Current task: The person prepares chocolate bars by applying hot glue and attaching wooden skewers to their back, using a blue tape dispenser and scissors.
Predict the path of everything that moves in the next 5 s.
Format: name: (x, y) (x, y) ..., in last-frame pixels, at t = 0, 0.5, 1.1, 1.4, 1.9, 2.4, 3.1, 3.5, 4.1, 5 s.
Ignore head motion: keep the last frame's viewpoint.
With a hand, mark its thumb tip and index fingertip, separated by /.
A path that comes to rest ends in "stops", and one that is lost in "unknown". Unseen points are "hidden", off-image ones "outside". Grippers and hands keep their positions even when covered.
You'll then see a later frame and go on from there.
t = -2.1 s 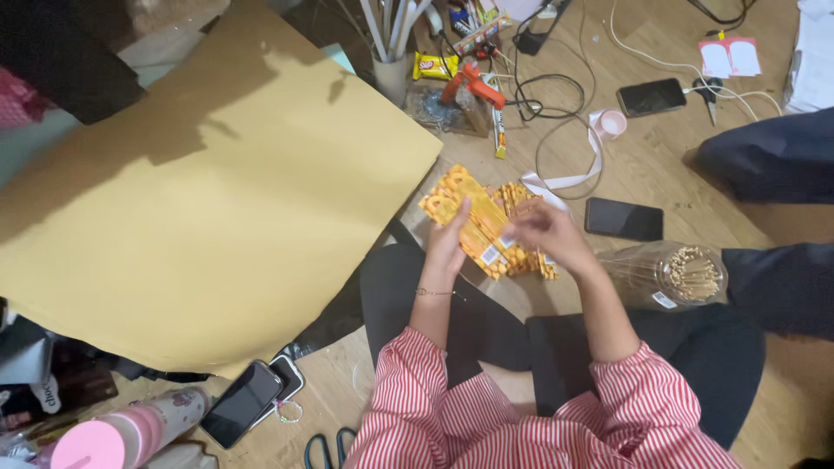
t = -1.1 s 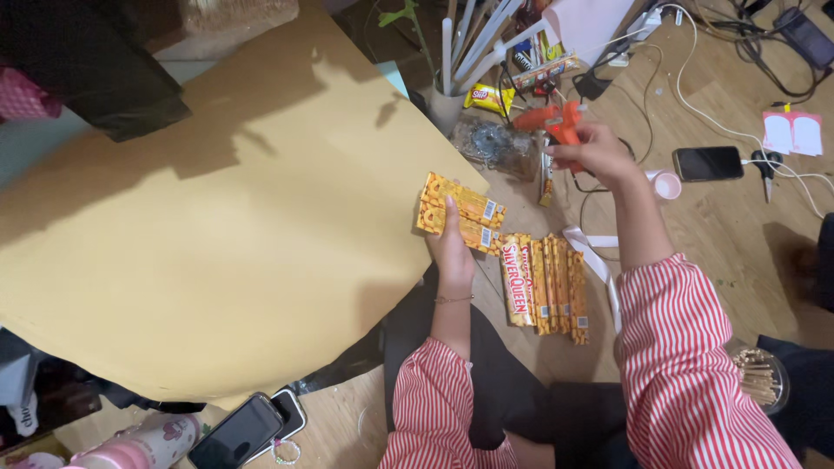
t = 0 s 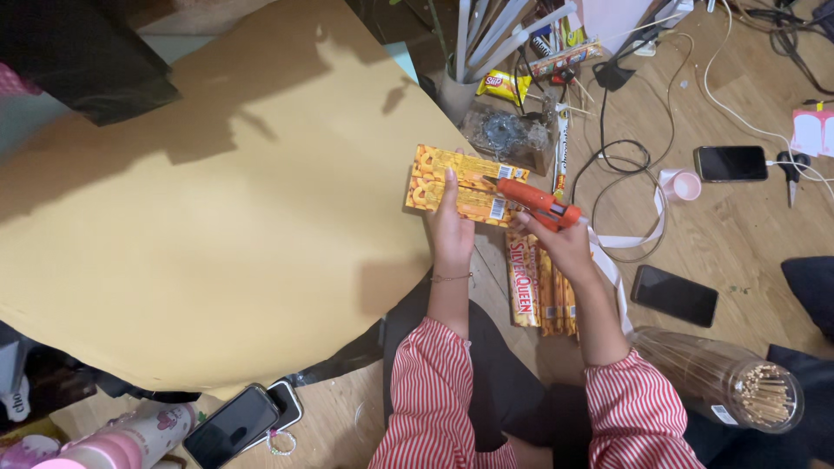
orange hot glue gun: (536, 202) (534, 199) (535, 201) (547, 203) (569, 206) (535, 207) (523, 200) (542, 204) (566, 208) (512, 231)
left hand: (453, 163)/(446, 164) (461, 164)/(450, 159) (456, 165)/(451, 158) (452, 163)/(447, 158) (441, 164)/(442, 162) (442, 165)/(444, 163) (443, 166)/(444, 157) (443, 170)/(442, 162) (435, 169)/(433, 160) (437, 157)/(446, 162)
right hand: (516, 222)/(521, 211) (516, 217)/(521, 209) (517, 219)/(521, 223) (526, 219)/(531, 228) (547, 222)/(552, 232) (519, 227)/(529, 219) (507, 219)/(517, 218) (519, 221)/(530, 227) (552, 225)/(557, 224) (496, 251)/(504, 242)

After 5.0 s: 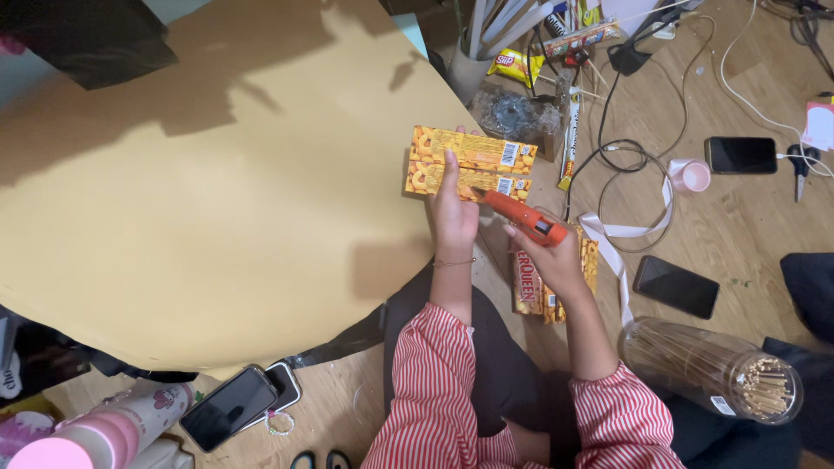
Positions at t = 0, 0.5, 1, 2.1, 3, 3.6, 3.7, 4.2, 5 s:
yellow chocolate bar: (473, 150) (472, 148) (469, 149) (467, 150) (465, 147) (458, 145) (458, 144) (464, 146) (559, 261)
yellow chocolate bar: (465, 182) (465, 181) (464, 182) (461, 182) (461, 181) (456, 181) (456, 178) (461, 179) (539, 289)
orange hot glue gun: (524, 216) (533, 217) (559, 224) (522, 215) (565, 223) (622, 143) (609, 106) (567, 101) (567, 101)
left hand: (452, 136)/(457, 142) (448, 149)/(451, 137) (443, 150)/(444, 141) (442, 133)/(452, 142) (439, 146)/(439, 137) (431, 142)/(438, 134) (433, 143)/(438, 136) (440, 147)/(440, 136) (543, 257)/(541, 242)
right hand: (505, 237)/(513, 227) (520, 238)/(526, 225) (540, 243)/(550, 234) (507, 234)/(522, 241) (542, 244)/(555, 235) (597, 163)/(613, 163) (599, 137)/(614, 111) (584, 205)/(609, 168) (774, 406)/(780, 397)

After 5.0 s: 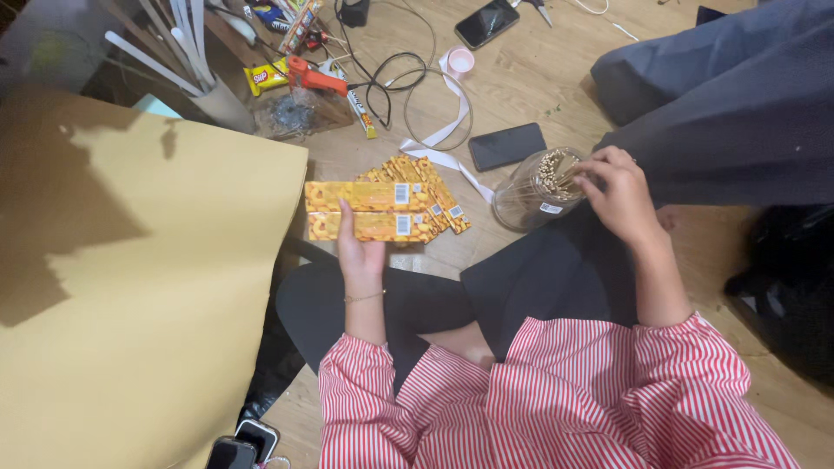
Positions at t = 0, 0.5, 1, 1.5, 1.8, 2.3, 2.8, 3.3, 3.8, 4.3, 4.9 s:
yellow chocolate bar: (366, 197) (401, 215) (398, 215) (395, 214) (364, 214) (341, 212) (343, 212) (366, 214) (373, 214) stops
yellow chocolate bar: (369, 227) (400, 245) (397, 244) (395, 243) (368, 243) (348, 242) (349, 242) (367, 244) (373, 242) stops
wooden skewer: hidden hidden hidden (587, 175) (609, 231) (463, 250) (445, 253) (429, 229) (421, 222) (423, 226) (427, 226)
wooden skewer: hidden hidden hidden hidden (603, 233) (529, 244) (479, 251) (443, 257) stops
left hand: (341, 202)/(351, 193) (375, 217)/(384, 208) (374, 214)/(382, 206) (374, 225)/(383, 208) (341, 228)/(350, 205) (314, 223)/(324, 207) (316, 223)/(326, 209) (339, 216)/(353, 203) (349, 220)/(358, 207) (351, 218)/(365, 206) (350, 217)/(365, 204)
right hand: (577, 187)/(575, 178) (575, 188)/(570, 181) (564, 188)/(563, 186) (601, 167)/(600, 170) (687, 268)/(689, 271) (462, 260)/(475, 226) (458, 264)/(458, 262) (448, 238)/(440, 237) (441, 229)/(432, 229) (444, 231)/(437, 234) (443, 235)/(437, 235)

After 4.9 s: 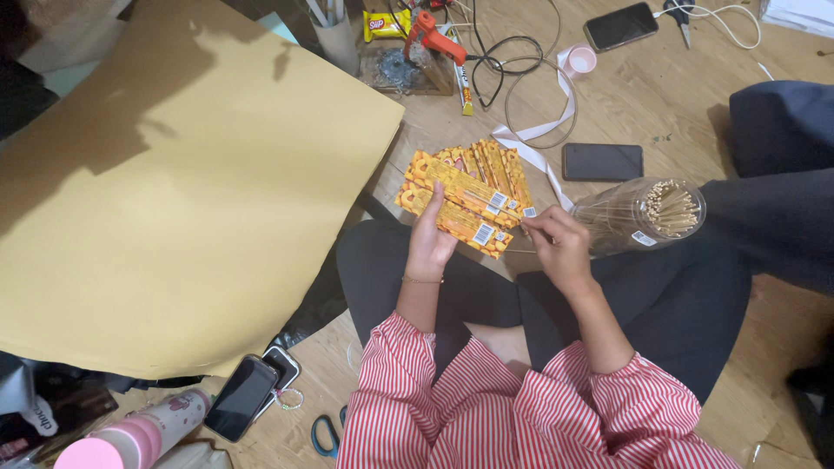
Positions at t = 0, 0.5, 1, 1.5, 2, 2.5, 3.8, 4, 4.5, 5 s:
yellow chocolate bar: (464, 188) (428, 174) (417, 178) (441, 180) (448, 180) (448, 180) (451, 181) (456, 182) (463, 176) (465, 172)
yellow chocolate bar: (453, 219) (425, 205) (416, 208) (435, 210) (438, 208) (437, 209) (441, 212) stops
wooden skewer: (513, 216) (484, 188) (482, 185) (499, 202) (510, 205) (510, 208) (507, 212) (512, 215) stops
wooden skewer: (523, 251) (523, 251) (514, 250) (509, 240) (497, 235) (496, 236) (497, 244) stops
left hand: (441, 184)/(454, 176) (405, 181)/(411, 175) (390, 182)/(398, 178) (417, 177)/(418, 170) (425, 180)/(422, 170) (422, 175)/(427, 168) (429, 183)/(432, 177) (433, 179)/(437, 173) (437, 186)/(439, 173) (440, 191)/(442, 174)
right hand: (526, 230)/(521, 228) (566, 231)/(572, 222) (533, 263)/(527, 263) (515, 251)/(508, 247) (506, 245)/(499, 242) (516, 250)/(504, 247) (510, 264)/(506, 258) (529, 240)/(530, 219) (532, 231)/(525, 231) (530, 229)/(525, 230)

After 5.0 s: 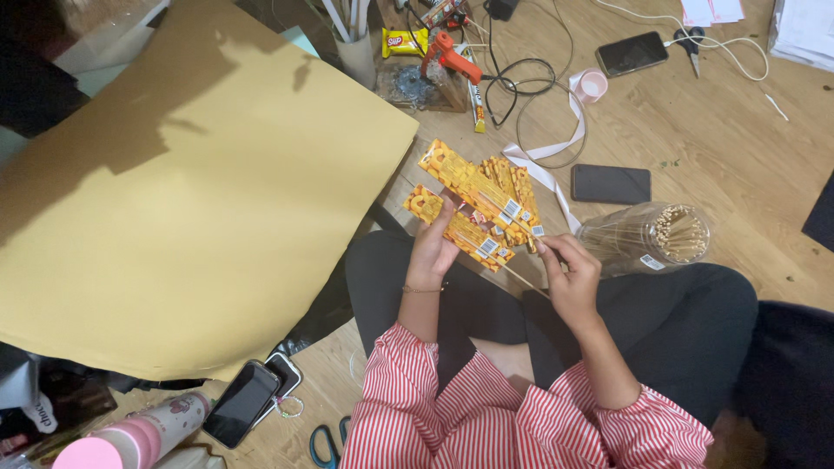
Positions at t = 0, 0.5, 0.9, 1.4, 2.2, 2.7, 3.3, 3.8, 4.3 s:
yellow chocolate bar: (476, 189) (473, 193) (405, 230) (218, 401) (419, 284) (401, 290) (397, 299) (402, 285) (402, 285)
yellow chocolate bar: (457, 228) (466, 230) (417, 257) (251, 434) (387, 322) (394, 323) stops
wooden skewer: (524, 229) (519, 235) (468, 261) (294, 418) (470, 324) (457, 324) (455, 331) (464, 328) (464, 328)
wooden skewer: (506, 267) (520, 272) (484, 270) (356, 395) (449, 342) (455, 346) (462, 361) stops
left hand: (451, 207)/(453, 190) (467, 202)/(466, 189) (406, 242)/(411, 217) (212, 441)/(216, 390) (356, 307)/(380, 288) (367, 309)/(346, 282) (331, 468)/(327, 426) outside outside
right hand: (539, 249)/(534, 250) (536, 255)/(534, 254) (508, 257)/(513, 226) (412, 337)/(397, 316) (461, 300)/(454, 290) (439, 300)/(430, 291) (440, 303)/(448, 307) unknown

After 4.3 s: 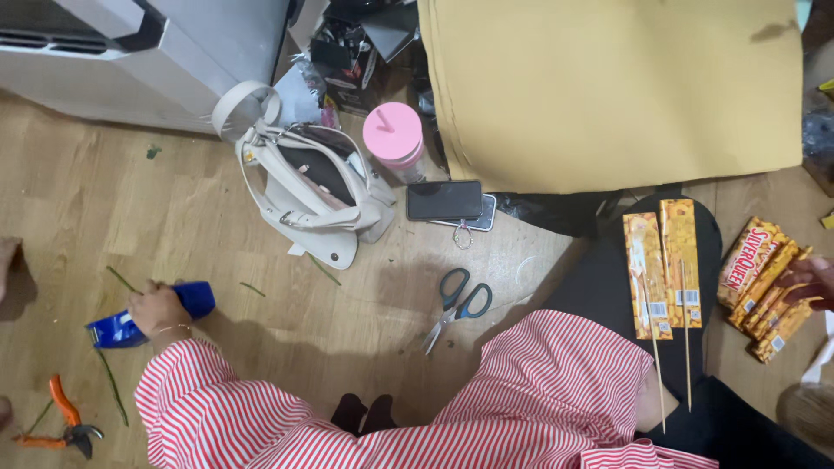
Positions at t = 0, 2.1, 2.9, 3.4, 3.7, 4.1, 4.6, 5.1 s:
blue tape dispenser: (151, 315) hidden hidden (778, 319) outside outside outside outside
clear jar of skewers: (808, 414) outside outside outside outside outside outside outside
pale pink ribbon: (821, 358) (821, 358) (821, 358) outside outside outside stops
right hand: (795, 244)/(767, 264) outside outside (818, 366)/(812, 371) outside outside outside outside

